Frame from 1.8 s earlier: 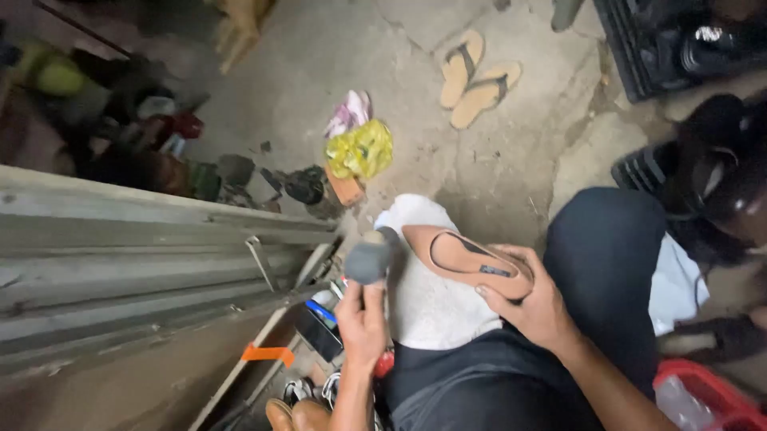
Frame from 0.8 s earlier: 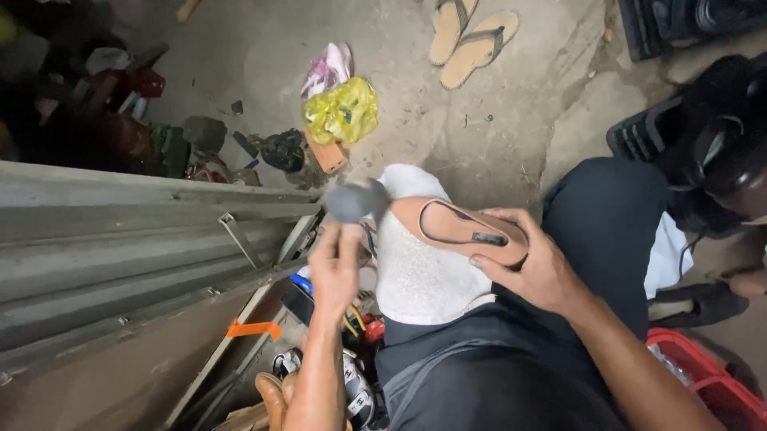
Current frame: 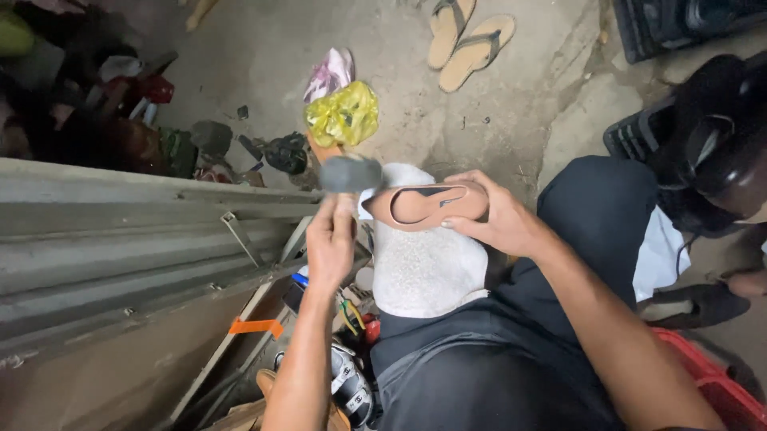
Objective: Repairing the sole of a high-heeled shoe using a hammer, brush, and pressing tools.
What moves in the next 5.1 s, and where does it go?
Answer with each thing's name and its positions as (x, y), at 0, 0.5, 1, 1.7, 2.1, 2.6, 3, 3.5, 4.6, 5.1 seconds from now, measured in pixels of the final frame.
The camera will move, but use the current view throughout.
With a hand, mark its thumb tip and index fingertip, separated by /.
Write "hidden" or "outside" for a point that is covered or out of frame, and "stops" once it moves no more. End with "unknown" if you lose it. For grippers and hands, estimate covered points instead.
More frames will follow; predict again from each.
dark rubber mallet: (350, 177) (384, 193) (345, 180) (391, 221) (392, 227) (387, 248) (353, 223) (384, 218) (393, 235) (391, 233)
beige high-heeled shoe: (425, 206) (425, 210) (418, 212) (418, 216) (411, 213) (408, 213) (398, 208) stops
left hand: (347, 199)/(359, 222) (379, 207)/(381, 216) (347, 206)/(362, 223) (382, 238)/(386, 240) (390, 249)/(394, 259) (391, 273)/(393, 283) (358, 250)/(363, 263) (380, 237)/(386, 237) (391, 260)/(392, 252) (391, 255)/(387, 249)
right hand: (446, 225)/(447, 186) (442, 231)/(447, 191) (431, 240)/(437, 195) (438, 249)/(448, 213) (423, 251)/(437, 209) (425, 256)/(442, 211) (410, 213)/(404, 204) (409, 253)/(421, 211) (421, 252)/(433, 214) (410, 245)/(426, 207)

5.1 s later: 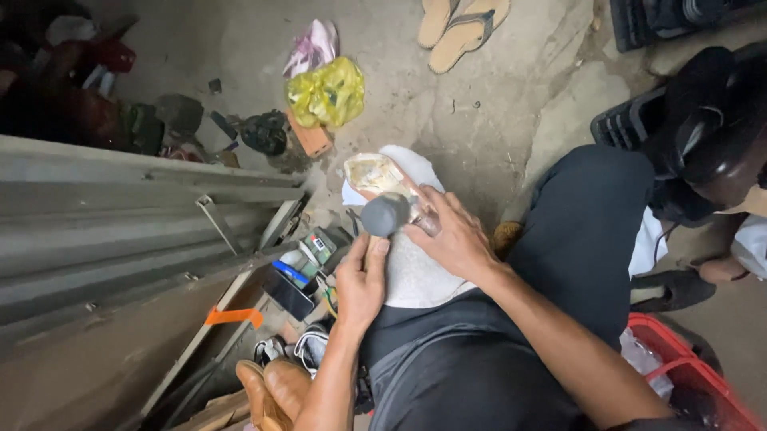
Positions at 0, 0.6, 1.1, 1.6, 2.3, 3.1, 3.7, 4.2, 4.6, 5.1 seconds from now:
dark rubber mallet: (385, 215) (384, 214) (380, 219) (367, 226) (385, 217) (341, 199) (351, 199) (338, 192) (347, 191) (362, 190)
beige high-heeled shoe: (395, 187) (393, 188) (415, 203) (420, 207) (426, 208) stops
left hand: (386, 238)/(380, 232) (382, 237)/(384, 228) (374, 247)/(376, 266) (368, 254)/(370, 265) (380, 244)/(387, 249) (343, 225)/(355, 234) (352, 212)/(363, 222) (343, 214)/(353, 233) (346, 212)/(354, 227) (361, 214)/(367, 222)
right hand: (405, 228)/(421, 188) (414, 232)/(423, 186) (442, 240)/(445, 195) (451, 241)/(450, 194) (451, 231)/(463, 203) (453, 227)/(460, 197) (454, 229)/(458, 198) (454, 232)/(460, 199) (452, 233)/(459, 200) (449, 237)/(455, 202)

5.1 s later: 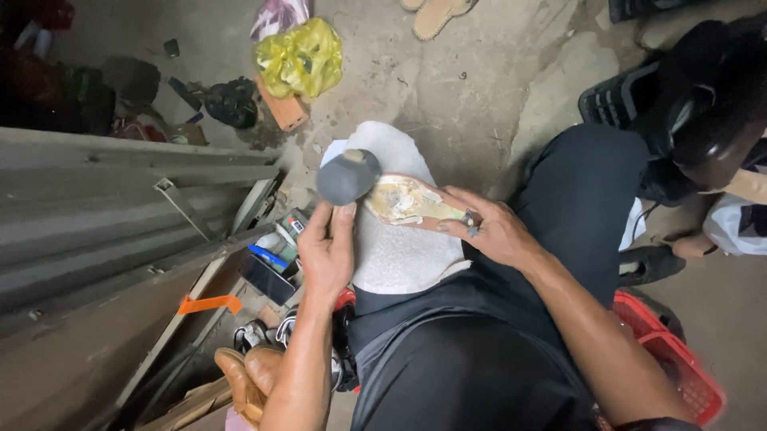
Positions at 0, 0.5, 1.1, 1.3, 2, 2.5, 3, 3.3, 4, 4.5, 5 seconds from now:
dark rubber mallet: (348, 178) (354, 183) (355, 184) (372, 193) (389, 194) (388, 196) (332, 191) (367, 211) (396, 212) (392, 215) (406, 239)
beige high-heeled shoe: (415, 202) (399, 204) (394, 198) (397, 201) (402, 203) (405, 207) (385, 200) (401, 206) (367, 202) (389, 183) (399, 192)
left hand: (347, 205)/(353, 213) (355, 209)/(355, 202) (351, 216)/(356, 208) (366, 217)/(360, 200) (384, 217)/(375, 194) (384, 217)/(373, 194) (331, 226)/(338, 230) (356, 241)/(355, 218) (386, 231)/(384, 225) (384, 243)/(390, 241) (397, 264)/(396, 275)
right hand: (440, 228)/(446, 190) (420, 231)/(426, 189) (419, 217)/(420, 172) (416, 221)/(418, 176) (410, 220)/(417, 182) (412, 239)/(422, 188) (405, 234)/(413, 193) (404, 234)/(411, 196) (403, 238)/(416, 204) (422, 236)/(434, 188) (430, 237)/(436, 187)

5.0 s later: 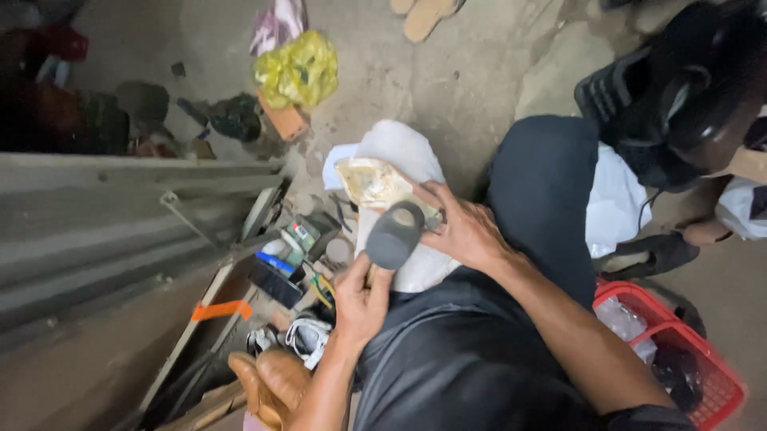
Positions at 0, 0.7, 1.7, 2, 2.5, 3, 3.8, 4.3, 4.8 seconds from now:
dark rubber mallet: (394, 237) (328, 255) (344, 193) (265, 195) (333, 245) (363, 280) hidden hidden hidden
beige high-heeled shoe: (388, 192) (390, 193) (402, 199) (399, 200) (405, 193) (414, 192) (417, 199) (423, 210) (422, 204)
yellow wooden shoe brush: hidden hidden hidden hidden (335, 208) (335, 208) (334, 180) (345, 192) (334, 185)
left hand: (387, 262)/(387, 272) (336, 287)/(334, 271) (347, 212)/(352, 224) (285, 223)/(308, 236) (336, 271)/(335, 262) (374, 316)/(370, 315) (368, 240)/(358, 233) (377, 241)/(356, 230) (367, 222)/(363, 233)

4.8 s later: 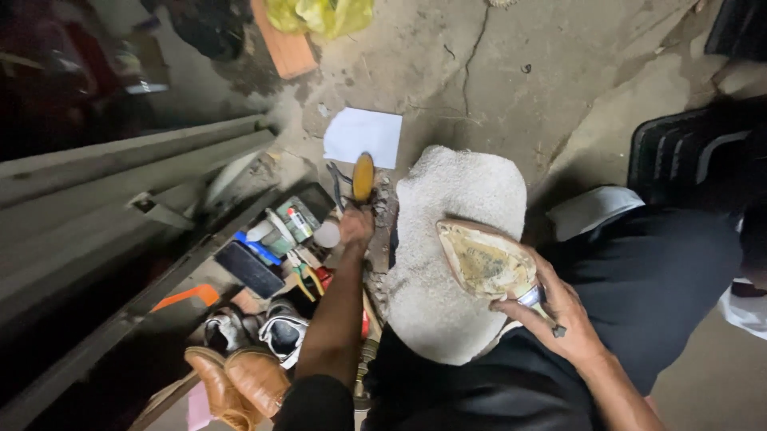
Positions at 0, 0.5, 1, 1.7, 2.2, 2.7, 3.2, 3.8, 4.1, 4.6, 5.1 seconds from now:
beige high-heeled shoe: (493, 263) (502, 265) (498, 259) (514, 290) (507, 286) (525, 288) (529, 284) (519, 274) (511, 278) (506, 279) (496, 288)
yellow wooden shoe brush: (363, 182) (427, 324) outside outside (593, 386) outside (617, 392) (632, 381) outside outside outside
left hand: (368, 208)/(358, 214) (360, 259)/(343, 248) (471, 289)/(455, 250) (452, 280)/(410, 225) (431, 255)/(401, 211) (454, 284)/(429, 233) (446, 258)/(416, 210) (466, 246)/(438, 196) (484, 290)/(448, 236) (457, 316)/(426, 268) (520, 393)/(519, 347)
right hand: (498, 309)/(518, 247) (502, 325)/(536, 257) (497, 309)/(516, 241) (534, 334)/(548, 270) (527, 327)/(541, 274) (539, 324)/(551, 303) (542, 323)/(553, 306) (528, 314)/(559, 285) (518, 320)/(540, 252) (542, 296)/(535, 259) (546, 302)/(511, 278)

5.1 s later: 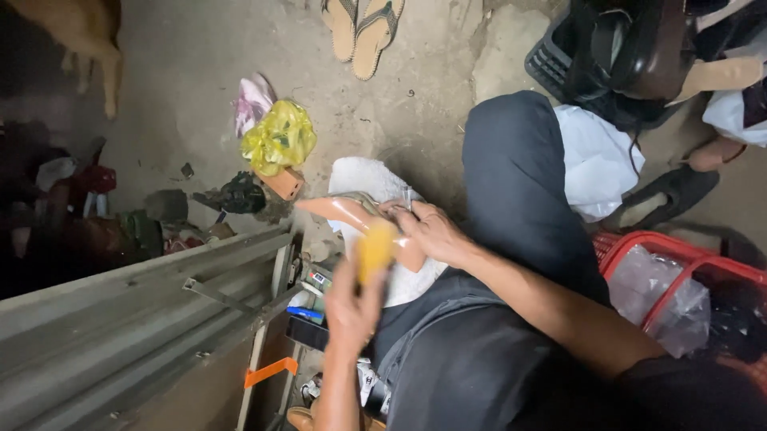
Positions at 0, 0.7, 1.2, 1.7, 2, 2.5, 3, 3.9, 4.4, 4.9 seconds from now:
beige high-heeled shoe: (360, 220) (385, 228) (374, 222) (389, 223) (381, 219) (541, 83) outside (713, 55) (688, 59) (688, 59)
yellow wooden shoe brush: (375, 251) (319, 222) (358, 228) (370, 234) (354, 229) (350, 238) (341, 227) (349, 198) (351, 206) (352, 217)
red plastic basket: (681, 300) (681, 300) (681, 300) (681, 300) (681, 300) (681, 300) (681, 300) (736, 275) (675, 359) (652, 347)
left hand: (383, 272)/(363, 241) (329, 243)/(299, 222) (367, 250)/(335, 222) (381, 247)/(348, 220) (362, 250)/(333, 225) (360, 256)/(332, 236) (354, 239)/(322, 230) (362, 218)/(337, 206) unknown
right hand: (399, 210)/(380, 211) (410, 212)/(400, 214) (413, 211)/(402, 209) (409, 229)/(402, 230) (408, 221)/(403, 235) (576, 160)/(565, 114) outside (702, 217)/(694, 218) (631, 309)/(636, 300) (700, 165)/(695, 147)

